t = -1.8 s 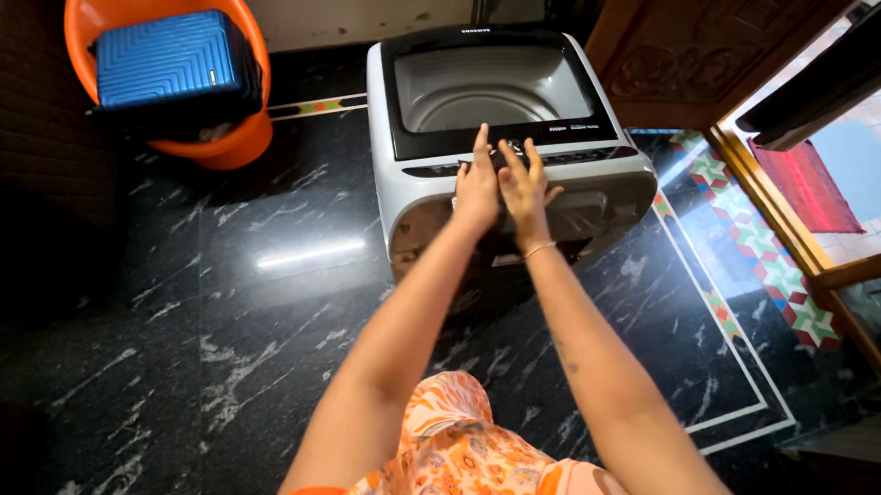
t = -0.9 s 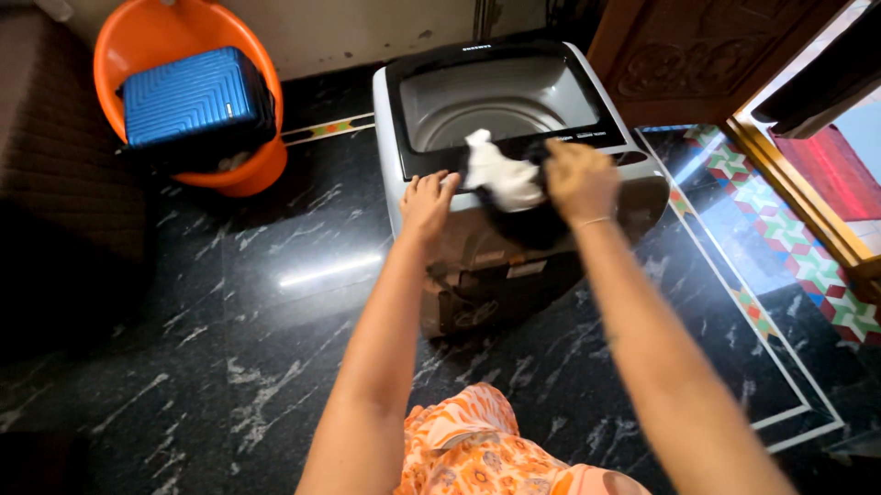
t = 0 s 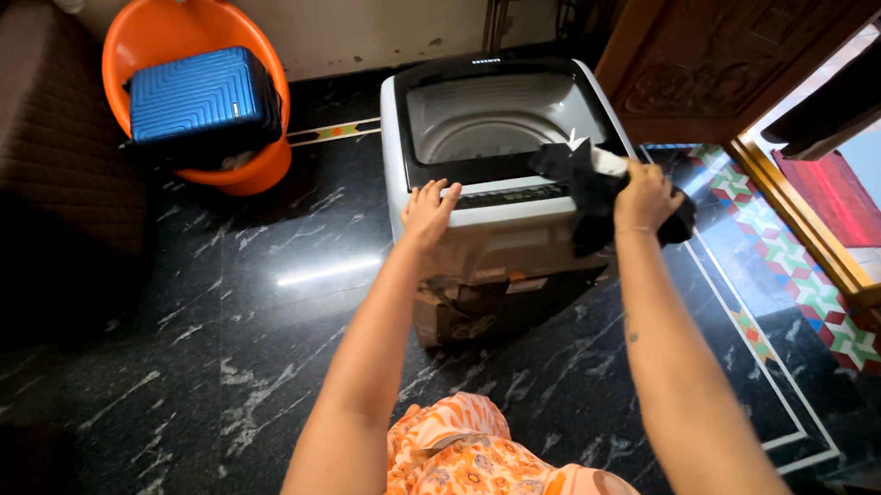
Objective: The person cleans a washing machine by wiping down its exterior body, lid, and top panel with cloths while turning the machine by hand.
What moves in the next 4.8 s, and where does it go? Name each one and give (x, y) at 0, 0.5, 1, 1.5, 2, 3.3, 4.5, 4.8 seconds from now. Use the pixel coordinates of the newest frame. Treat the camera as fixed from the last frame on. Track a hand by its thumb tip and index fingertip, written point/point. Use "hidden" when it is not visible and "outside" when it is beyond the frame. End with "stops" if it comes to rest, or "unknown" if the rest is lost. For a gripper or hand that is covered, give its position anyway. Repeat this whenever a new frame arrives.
black and white cloth bundle: (606, 190) (488, 210) (599, 188) (506, 210) (516, 210) (595, 136) (565, 75) (586, 63)
left hand: (457, 190)/(444, 180) (455, 188)/(444, 178) (462, 190)/(458, 179) (481, 195)/(459, 172) (493, 219)/(480, 193) (560, 166)/(562, 143) (551, 100)/(538, 86) (559, 103)/(551, 89)
right hand: (635, 175)/(627, 164) (446, 240)/(466, 207) (596, 196)/(619, 186) (485, 208)/(509, 206) (498, 223)/(521, 208) (579, 172)/(586, 145) (567, 107)/(568, 82) (596, 83)/(600, 60)

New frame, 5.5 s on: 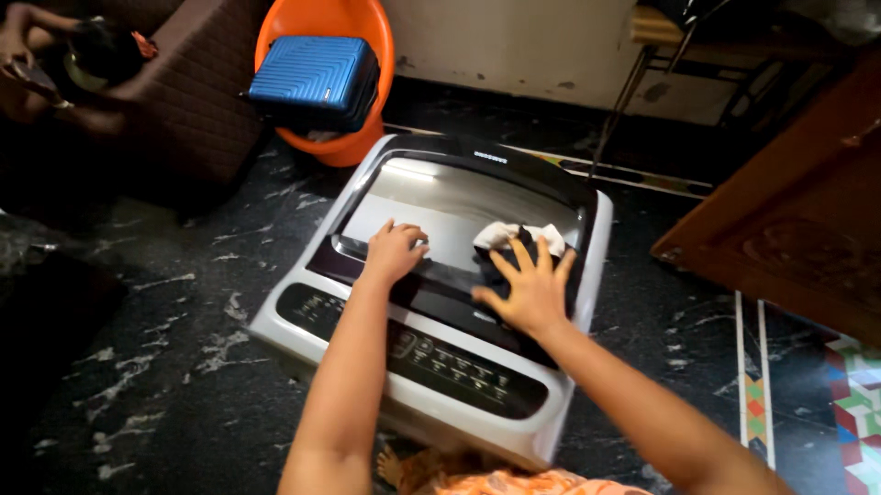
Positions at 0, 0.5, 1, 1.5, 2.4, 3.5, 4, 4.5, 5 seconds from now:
black and white cloth bundle: (520, 253) (516, 202) (406, 194) (480, 145) (463, 246) (538, 196) (542, 259) (486, 317) (416, 357)
left hand: (428, 248)/(425, 237) (420, 213)/(410, 202) (401, 173)/(375, 159) (408, 211)/(387, 188) (434, 232)/(463, 200) (517, 231)/(515, 207) (512, 297)/(516, 271) (453, 338)/(452, 320) (389, 350)/(370, 298)
right hand: (478, 292)/(497, 258) (507, 239)/(515, 202) (375, 239)/(376, 198) (456, 171)/(468, 145) (449, 292)/(443, 262) (523, 226)/(525, 209) (519, 296)/(524, 267) (465, 337)/(477, 314) (406, 401)/(405, 369)

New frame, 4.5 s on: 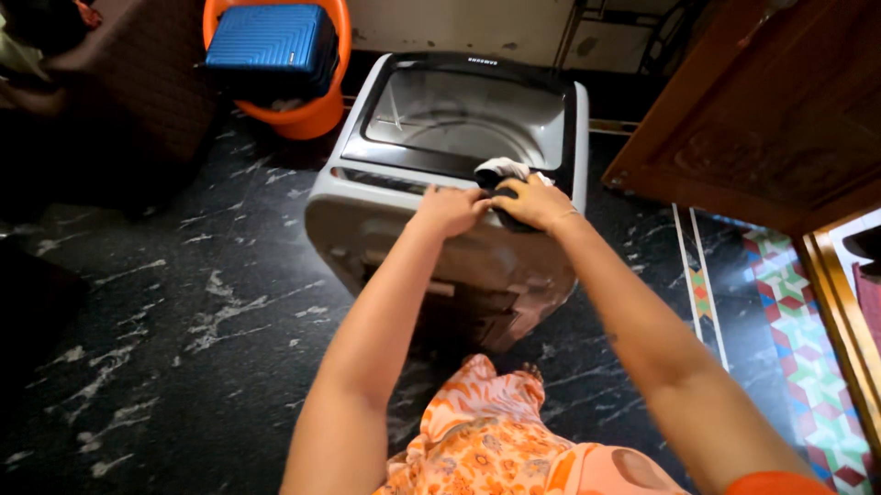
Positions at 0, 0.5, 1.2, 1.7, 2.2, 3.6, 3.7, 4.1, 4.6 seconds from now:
black and white cloth bundle: (512, 187) (473, 199) (507, 197) (386, 191) (411, 197) (503, 208) (459, 192) (377, 207) (507, 234)
left hand: (488, 204)/(480, 198) (433, 223)/(412, 178) (421, 225)/(416, 177) (374, 223)/(376, 187) (381, 219)/(369, 181) (379, 222)/(381, 194) (375, 215)/(383, 191) (362, 190)/(367, 168) (368, 205)/(359, 182)
right hand: (498, 204)/(502, 190) (466, 242)/(465, 209) (488, 238)/(496, 206) (362, 234)/(372, 201) (399, 245)/(404, 208) (471, 215)/(501, 202) (434, 210)/(460, 196) (354, 250)/(354, 222) (484, 268)/(505, 248)

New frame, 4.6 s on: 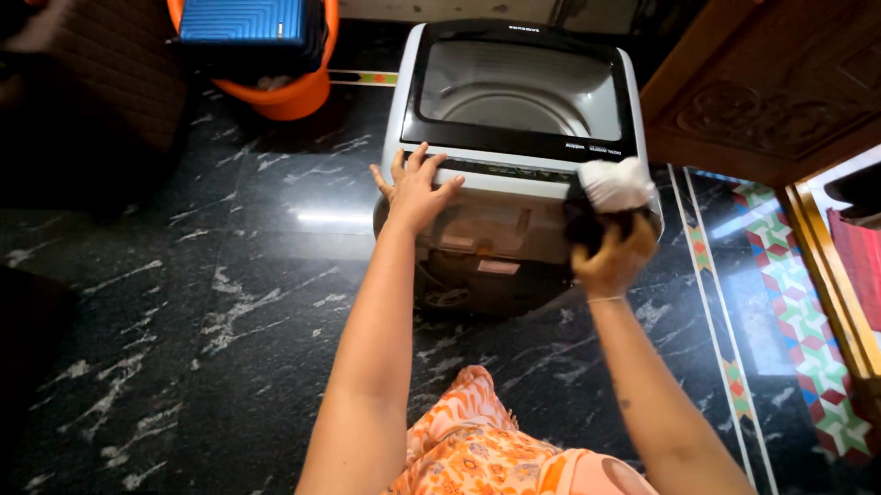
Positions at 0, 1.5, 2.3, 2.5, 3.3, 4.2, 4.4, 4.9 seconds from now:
black and white cloth bundle: (608, 203) (601, 161) (445, 138) (434, 127) (431, 58) (453, 63) (443, 103) (599, 141)
left hand: (462, 184)/(442, 160) (465, 184)/(447, 148) (459, 173)/(422, 152) (457, 171)/(412, 134) (452, 159)/(412, 127) (453, 155)/(411, 121) (454, 157)/(414, 127) (461, 155)/(430, 121)
right hand: (582, 239)/(608, 217) (577, 165)/(605, 148) (452, 171)/(437, 132) (447, 164)/(428, 123) (434, 92)/(425, 53) (451, 96)/(445, 54) (459, 136)/(441, 97) (590, 172)/(601, 133)

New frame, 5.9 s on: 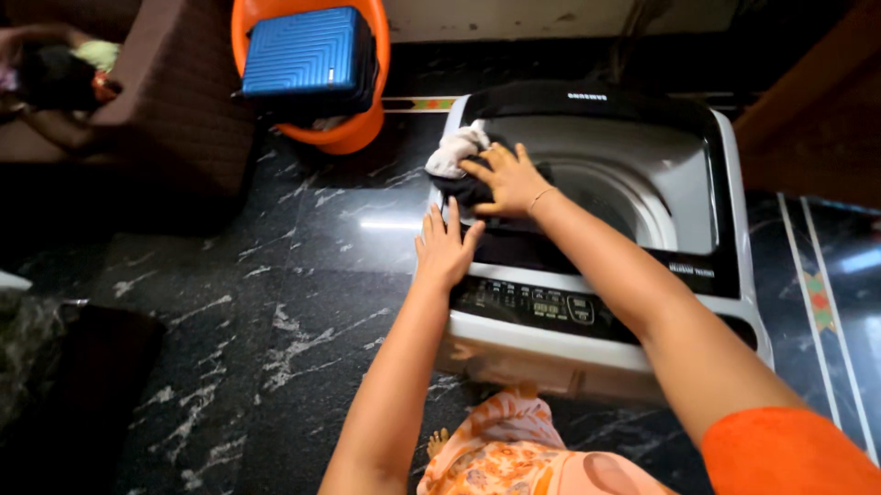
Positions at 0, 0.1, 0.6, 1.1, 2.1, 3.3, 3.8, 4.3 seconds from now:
black and white cloth bundle: (468, 165) (483, 147) (657, 138) (583, 232) (675, 306) (584, 222) (697, 195) (571, 115)
left hand: (481, 226)/(451, 198) (482, 229)/(452, 204) (485, 231)/(455, 208) (486, 228)/(461, 205) (696, 345)/(682, 288) (586, 252)/(592, 204) (680, 228)/(715, 164) (532, 137)/(543, 115)
right hand: (475, 212)/(462, 162) (481, 193)/(480, 143) (605, 165)/(650, 125) (518, 254)/(573, 212) (765, 286)/(738, 264) (629, 309)/(683, 239) (661, 247)/(704, 188) (546, 167)/(562, 112)

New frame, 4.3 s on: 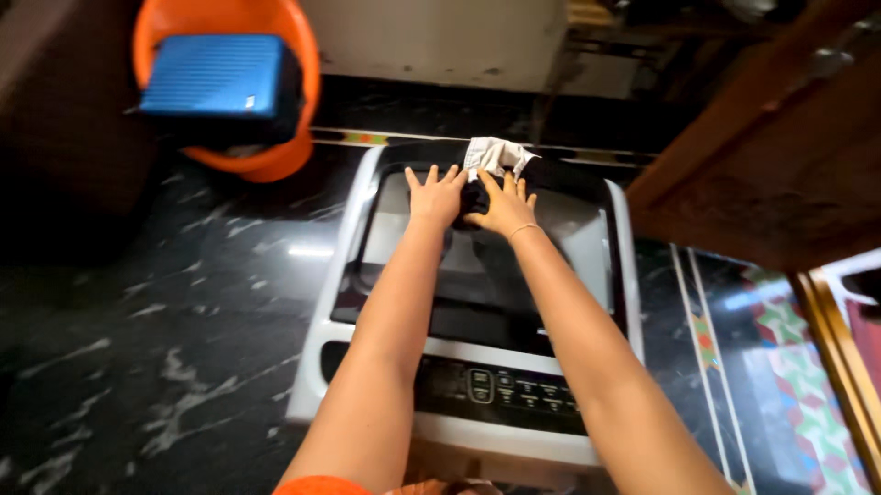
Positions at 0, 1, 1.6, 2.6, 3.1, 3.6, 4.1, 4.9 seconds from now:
black and white cloth bundle: (490, 173) (438, 301) (556, 380) (487, 343) (596, 339) (611, 300) (603, 264) (600, 212)
left hand: (453, 191)/(464, 170) (406, 315)/(417, 291) (514, 378)/(520, 369) (441, 339)/(447, 330) (548, 314)/(554, 294) (562, 298)/(566, 271) (570, 281)/(566, 248) (562, 233)/(554, 201)
right hand: (466, 222)/(482, 170) (422, 363)/(429, 303) (523, 418)/(553, 378) (447, 385)/(472, 362) (571, 361)/(583, 330) (588, 338)/(595, 305) (588, 303)/(592, 272) (585, 254)/(586, 216)

